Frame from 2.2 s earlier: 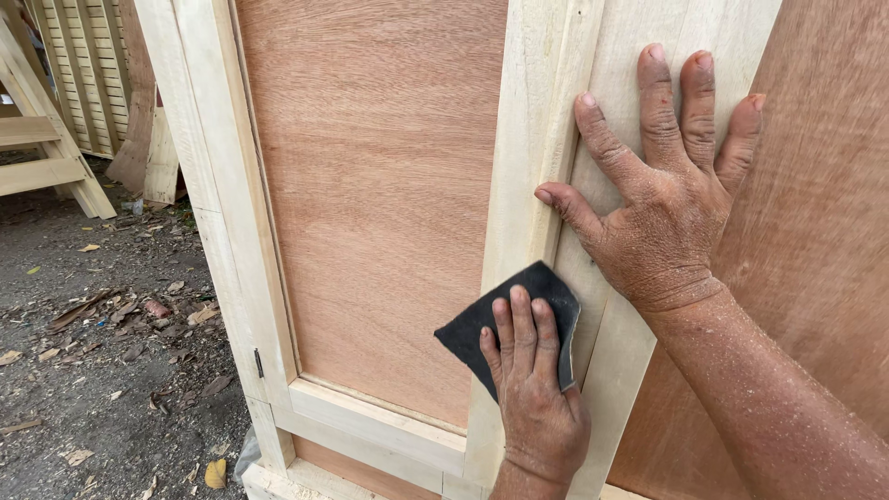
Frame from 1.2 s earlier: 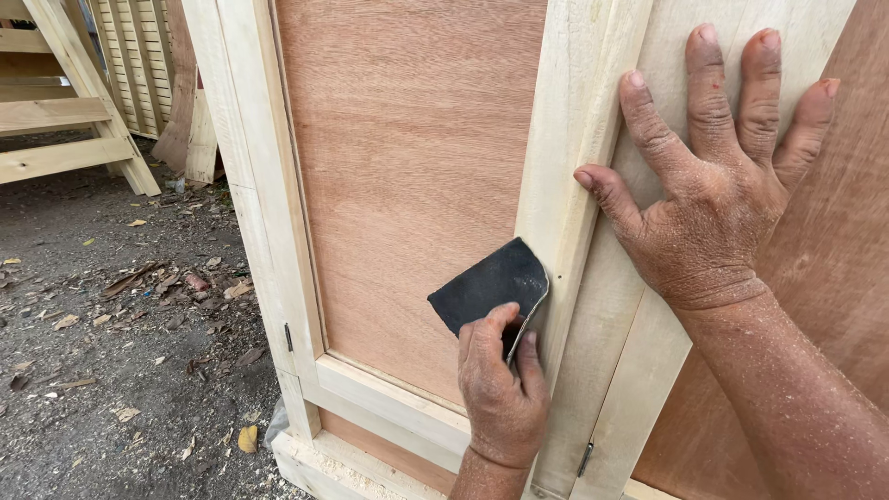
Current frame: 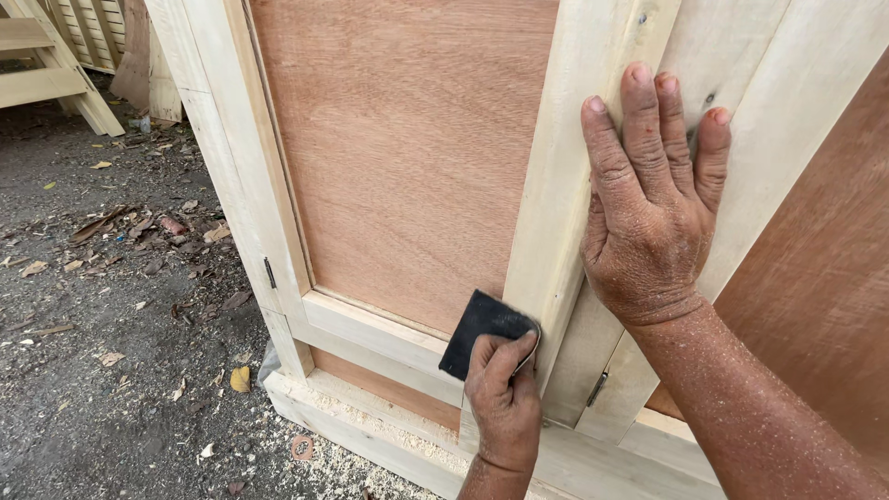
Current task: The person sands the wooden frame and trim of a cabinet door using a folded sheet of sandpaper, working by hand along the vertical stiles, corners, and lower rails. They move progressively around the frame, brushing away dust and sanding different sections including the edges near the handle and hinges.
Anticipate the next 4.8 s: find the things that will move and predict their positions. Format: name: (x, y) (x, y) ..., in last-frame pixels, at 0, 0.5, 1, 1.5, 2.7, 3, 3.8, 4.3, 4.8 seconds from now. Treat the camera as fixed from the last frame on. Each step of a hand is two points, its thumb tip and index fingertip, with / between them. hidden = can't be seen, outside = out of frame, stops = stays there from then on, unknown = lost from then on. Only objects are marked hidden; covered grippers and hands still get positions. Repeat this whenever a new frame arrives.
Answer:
black folded sandpaper sheet: (488, 337) (487, 371) (487, 374) (494, 416) (491, 408) (504, 396) (506, 383) (504, 389) (500, 397)
left hand: (528, 366)/(534, 343) (518, 406)/(526, 388) (523, 396)/(524, 379) (535, 433)/(554, 408) (533, 425)/(555, 395) (550, 419)/(562, 391) (551, 409)/(560, 383) stops
right hand: (604, 162)/(586, 107) (613, 154)/(590, 110) (644, 176)/(617, 160) (642, 178)/(622, 166) (639, 177)/(614, 158) (641, 178)/(611, 149) (626, 171)/(602, 128) (618, 161)/(586, 110) (603, 152)/(580, 108)

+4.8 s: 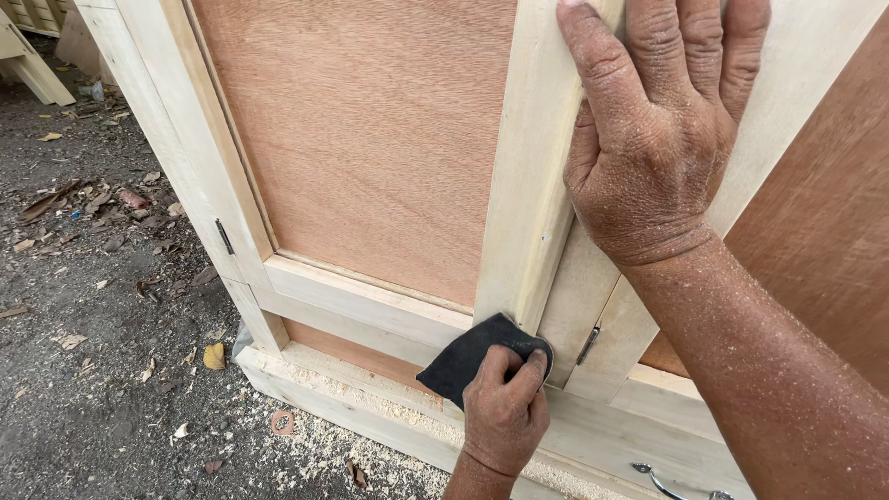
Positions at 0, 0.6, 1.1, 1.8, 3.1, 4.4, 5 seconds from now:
black folded sandpaper sheet: (483, 358) (486, 344) (488, 334) (481, 367) (489, 324) (515, 141) (508, 164)
left hand: (540, 365)/(550, 336) (539, 356)/(552, 329) (526, 369)/(545, 348) (525, 393)/(546, 375) (535, 358)/(549, 338) (587, 163)/(598, 130) (583, 170)/(600, 130)
right hand: (594, 66)/(567, 10) (599, 67)/(572, 14) (602, 69)/(571, 15) (611, 76)/(578, 20) (597, 71)/(562, 24) outside outside

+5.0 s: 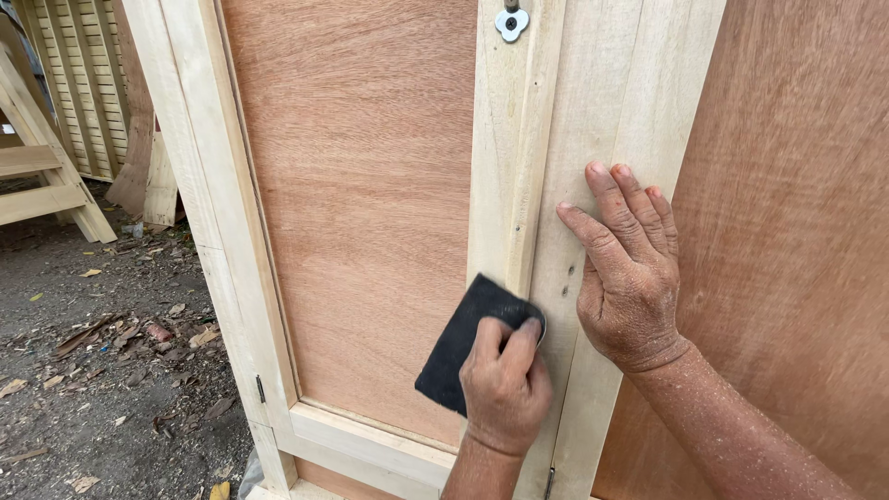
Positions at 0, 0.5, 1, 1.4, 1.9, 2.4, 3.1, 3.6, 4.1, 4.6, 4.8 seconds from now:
black folded sandpaper sheet: (476, 343) (478, 320) (481, 326) (483, 278) (481, 270) (480, 277) (483, 255) (484, 218) (479, 236) (473, 244) (452, 296)
left hand: (529, 345)/(535, 321) (534, 320)/(540, 288) (535, 316)/(542, 295) (541, 283)/(546, 262) (542, 272)/(547, 256) (533, 283)/(541, 256) (525, 249)/(537, 232) (530, 209)/(536, 192) (521, 235)/(521, 223) (508, 237)/(504, 220) (500, 283)/(505, 268)
right hand: (599, 234)/(561, 207) (592, 235)/(564, 209) (601, 167)/(552, 138) (597, 131)/(565, 114) (597, 133)/(565, 122) (593, 139)/(566, 127) (597, 137)/(566, 125) (595, 138)/(565, 123) (601, 131)/(568, 122) (593, 142)/(567, 125) (589, 138)/(563, 126)

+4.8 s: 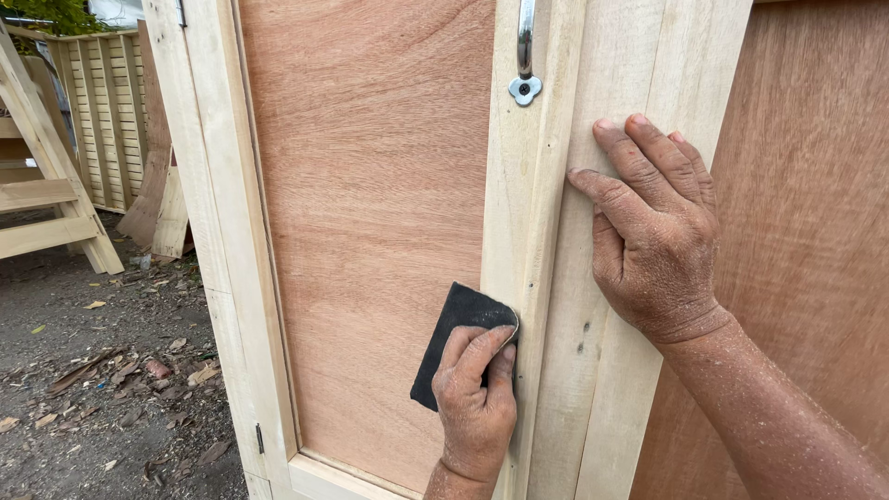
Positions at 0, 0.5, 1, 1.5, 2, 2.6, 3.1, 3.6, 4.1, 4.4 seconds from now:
black folded sandpaper sheet: (463, 346) (462, 394) (470, 202) (474, 135) (467, 340) (492, 294) (494, 283) (501, 202) (490, 332) (490, 298)
left hand: (511, 333)/(517, 318) (504, 389)/(509, 370) (520, 199)/(522, 181) (530, 99)/(536, 77) (504, 341)/(511, 327) (540, 296)/(556, 267) (543, 296)/(562, 268) (577, 192)/(584, 186) (546, 338)/(555, 313) (549, 305)/(559, 276)
right hand: (601, 192)/(574, 180) (602, 193)/(575, 181) (603, 191)/(573, 179) (603, 195)/(573, 178) (613, 193)/(579, 186) (617, 205)/(582, 190) (622, 209)/(583, 193) (665, 196)/(669, 137) (649, 196)/(623, 165) (641, 195)/(611, 172)

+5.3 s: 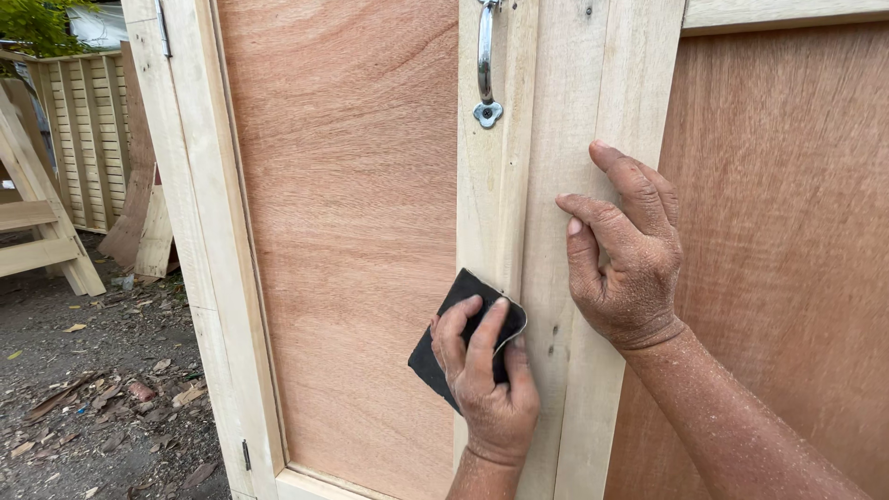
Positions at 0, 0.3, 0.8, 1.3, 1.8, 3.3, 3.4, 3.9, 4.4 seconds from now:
black folded sandpaper sheet: (465, 337) (460, 352) (458, 375) (461, 338) (463, 316) (457, 317) (458, 401) (459, 429) outside
left hand: (522, 330)/(507, 300) (518, 352)/(471, 304) (497, 367)/(451, 324) (506, 335)/(464, 285) (501, 321)/(466, 272) (489, 335)/(460, 288) (488, 391)/(451, 343) (508, 432)/(486, 377) (545, 497)/(530, 452)
right hand: (577, 215)/(564, 204) (575, 216)/(562, 205) (573, 218)/(558, 210) (571, 217)/(558, 211) (532, 241)/(516, 197) (552, 247)/(537, 217) (552, 244)/(537, 217) (550, 251)/(535, 226) (565, 247)/(550, 223)

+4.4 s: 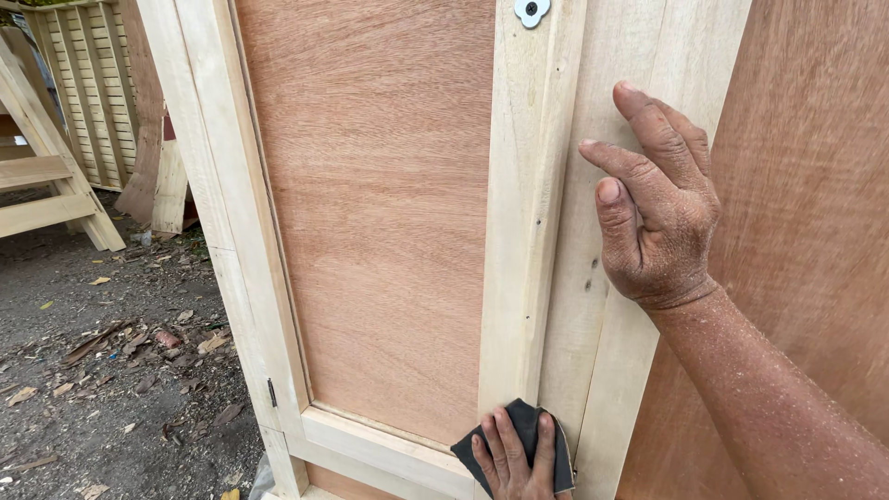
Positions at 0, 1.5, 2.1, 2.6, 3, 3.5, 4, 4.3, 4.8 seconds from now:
black folded sandpaper sheet: (513, 446) (492, 371) (475, 493) outside (482, 470) (490, 307) (505, 135) (514, 7) (496, 76)
left hand: (565, 436)/(551, 394) (519, 420)/(536, 365) outside outside outside/(520, 476) (534, 342)/(543, 303) (562, 149)/(590, 97) (570, 42)/outside (548, 104)/outside
right hand: (606, 173)/(588, 150) (519, 210)/(565, 236) (524, 211)/(565, 232) (542, 192)/(569, 220) (553, 179)/(573, 209) (689, 83)/(643, 121) (738, 37)/(684, 71) outside/(688, 12) outside

